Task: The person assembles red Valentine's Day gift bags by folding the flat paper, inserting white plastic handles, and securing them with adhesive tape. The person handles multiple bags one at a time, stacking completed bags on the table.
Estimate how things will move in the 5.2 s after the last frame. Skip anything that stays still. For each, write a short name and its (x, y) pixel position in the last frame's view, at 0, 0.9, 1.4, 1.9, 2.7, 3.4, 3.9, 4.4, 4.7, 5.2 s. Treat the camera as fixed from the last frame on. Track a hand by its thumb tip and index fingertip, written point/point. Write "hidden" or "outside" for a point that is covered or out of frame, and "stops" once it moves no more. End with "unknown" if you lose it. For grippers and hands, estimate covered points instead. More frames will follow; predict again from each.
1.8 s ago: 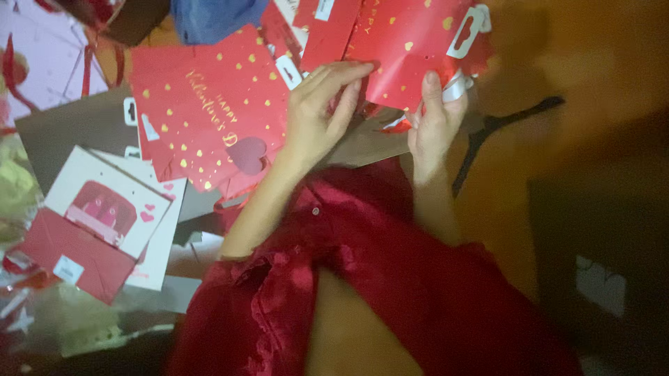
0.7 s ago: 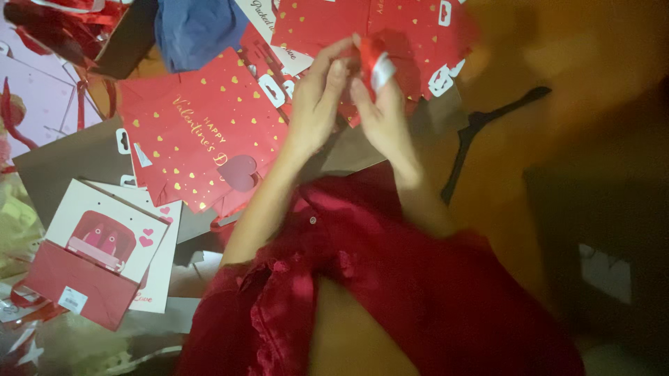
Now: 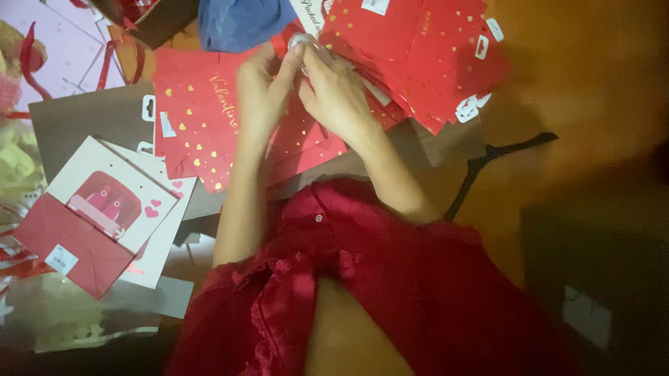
bunch of red and white ribbons: (293, 42) (252, 96) hidden hidden hidden hidden hidden hidden hidden hidden
left hand: (294, 54)/(293, 72) (167, 39)/(191, 57) unknown
right hand: (307, 81)/(303, 42) (299, 115)/(293, 100) unknown

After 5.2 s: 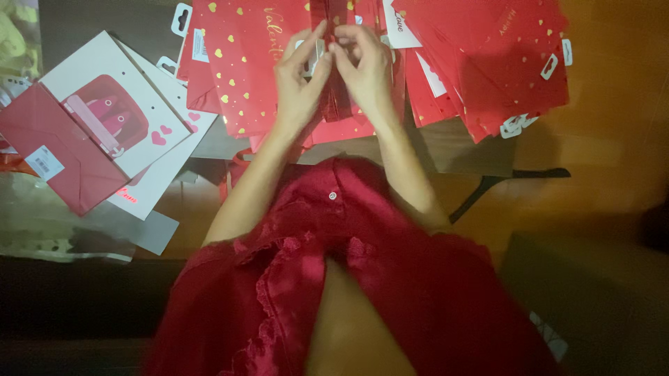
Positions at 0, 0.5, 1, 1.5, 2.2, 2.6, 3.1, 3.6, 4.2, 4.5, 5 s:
red Valentine's gift bag with gold hearts: (270, 54) (270, 54) (282, 49) (280, 53) (291, 40) (296, 39) (284, 40) (271, 37) (262, 35) stops
red ribbon handle: hidden (351, 48) (354, 61) (348, 64) hidden hidden hidden hidden hidden hidden hidden
left hand: (327, 58)/(320, 22) (324, 58)/(321, 23) (329, 65)/(332, 33) (324, 57)/(326, 27) (305, 50)/(307, 23) (309, 50)/(316, 12) (355, 68)/(355, 27) (339, 55)/(346, 29) (434, 176)/(453, 150) (410, 113)/(418, 92) (451, 204)/(476, 181)
right hand: (337, 48)/(340, 35) (364, 56)/(362, 57) (359, 53)/(354, 62) (366, 51)/(362, 61) (383, 42)/(375, 38) (382, 44)/(379, 52) (375, 46)/(387, 17) (357, 63)/(351, 52) (348, 67)/(339, 51) (326, 79)/(322, 66) (331, 75)/(329, 61)

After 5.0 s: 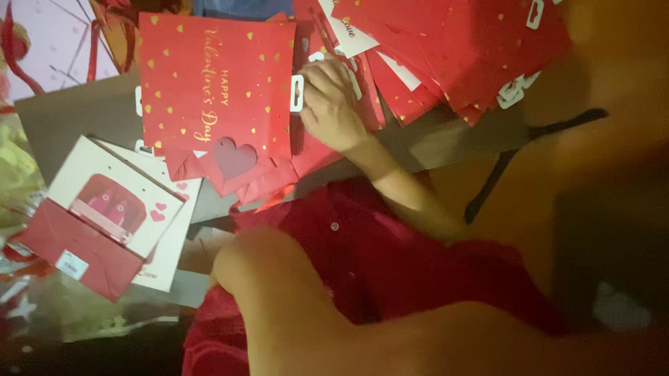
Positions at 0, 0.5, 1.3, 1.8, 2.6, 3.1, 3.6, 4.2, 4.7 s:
red Valentine's gift bag with gold hearts: (216, 86) (216, 86) (211, 68) (214, 68) (221, 72) (223, 72) stops
left hand: (438, 225)/(458, 194) (364, 103)/(364, 80) (287, 89)/(283, 67) (289, 71)/(280, 70) (292, 63)/(288, 52) (290, 59)/(290, 46) (280, 52)/(284, 47) (283, 52)/(286, 50) (297, 60)/(291, 57)
right hand: (305, 96)/(298, 83) (301, 92)/(302, 61) (320, 81)/(312, 46) (319, 79)/(313, 46) (326, 71)/(318, 41) (329, 64)/(323, 35) (322, 54)/(308, 31) (317, 59)/(319, 51) (330, 52)/(324, 51)

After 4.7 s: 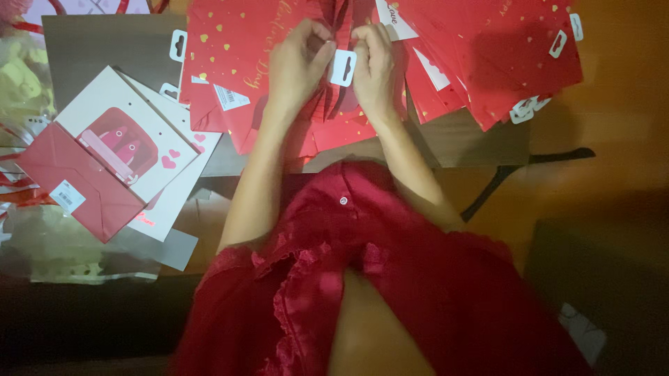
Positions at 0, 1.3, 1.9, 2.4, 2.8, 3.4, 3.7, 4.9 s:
red Valentine's gift bag with gold hearts: (263, 35) (266, 37) (265, 38) (262, 48) (275, 51) (292, 50) (278, 57) (286, 60)
red ribbon handle: hidden hidden hidden (377, 62) (395, 76) (417, 61) (383, 60) (393, 47)
left hand: (331, 43)/(325, 39) (316, 41)/(321, 39) (304, 35)/(311, 29) (313, 39)/(321, 29) (339, 67)/(319, 10) (305, 60)/(313, 27) (332, 62)/(332, 43) (354, 82)/(349, 68)
right hand: (363, 43)/(357, 41) (373, 48)/(363, 46) (334, 89)/(343, 61) (397, 56)/(395, 61) (411, 44)/(401, 47) (447, 34)/(437, 32) (408, 33)/(399, 34) (401, 38)/(390, 43)

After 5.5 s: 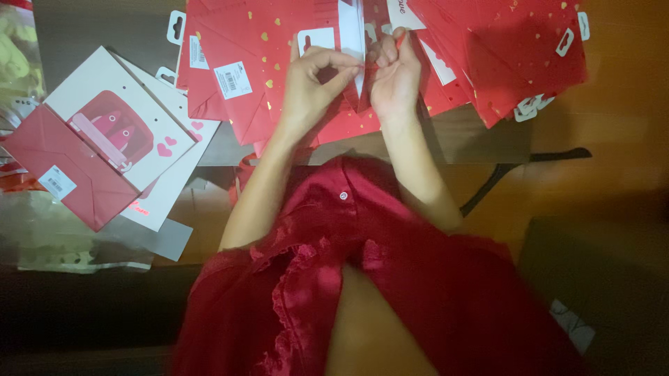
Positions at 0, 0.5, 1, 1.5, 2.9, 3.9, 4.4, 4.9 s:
red Valentine's gift bag with gold hearts: (284, 47) (286, 48) (287, 48) (286, 49) (278, 46) (236, 23) (247, 41) (238, 39)
left hand: (354, 71)/(356, 64) (358, 79)/(359, 78) (360, 77)/(358, 74) (366, 82)/(366, 75) (340, 65)/(334, 61) (280, 70)/(278, 19) (322, 57)/(310, 20) (310, 43)/(311, 29)
right hand: (406, 32)/(397, 38) (409, 32)/(397, 35) (385, 35)/(377, 37) (396, 31)/(382, 38) (364, 66)/(356, 49) (400, 47)/(386, 36) (403, 55)/(389, 41) (378, 53)/(374, 44)

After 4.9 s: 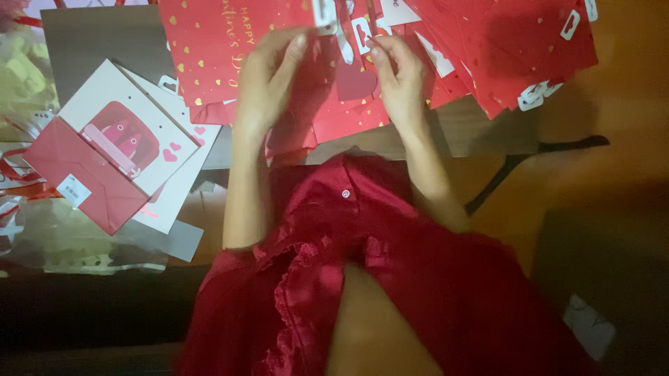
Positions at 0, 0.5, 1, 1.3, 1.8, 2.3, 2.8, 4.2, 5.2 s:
white ribbon handle: (344, 46) (344, 46) (351, 54) (367, 44) (342, 57) (338, 25) stops
left hand: (307, 43)/(307, 29) (342, 58)/(349, 42) (348, 52)/(344, 45) (358, 46)/(354, 41) (342, 42)/(335, 34) (345, 58)/(335, 56) (341, 50)/(338, 52) (342, 63)/(343, 55) (343, 63)/(341, 54)
right hand: (377, 49)/(373, 40) (374, 52)/(372, 42) (351, 66)/(357, 47) (355, 71)/(357, 57) (360, 63)/(362, 51) (384, 51)/(382, 38) (366, 51)/(365, 37) (359, 60)/(361, 56) (361, 60)/(355, 55)

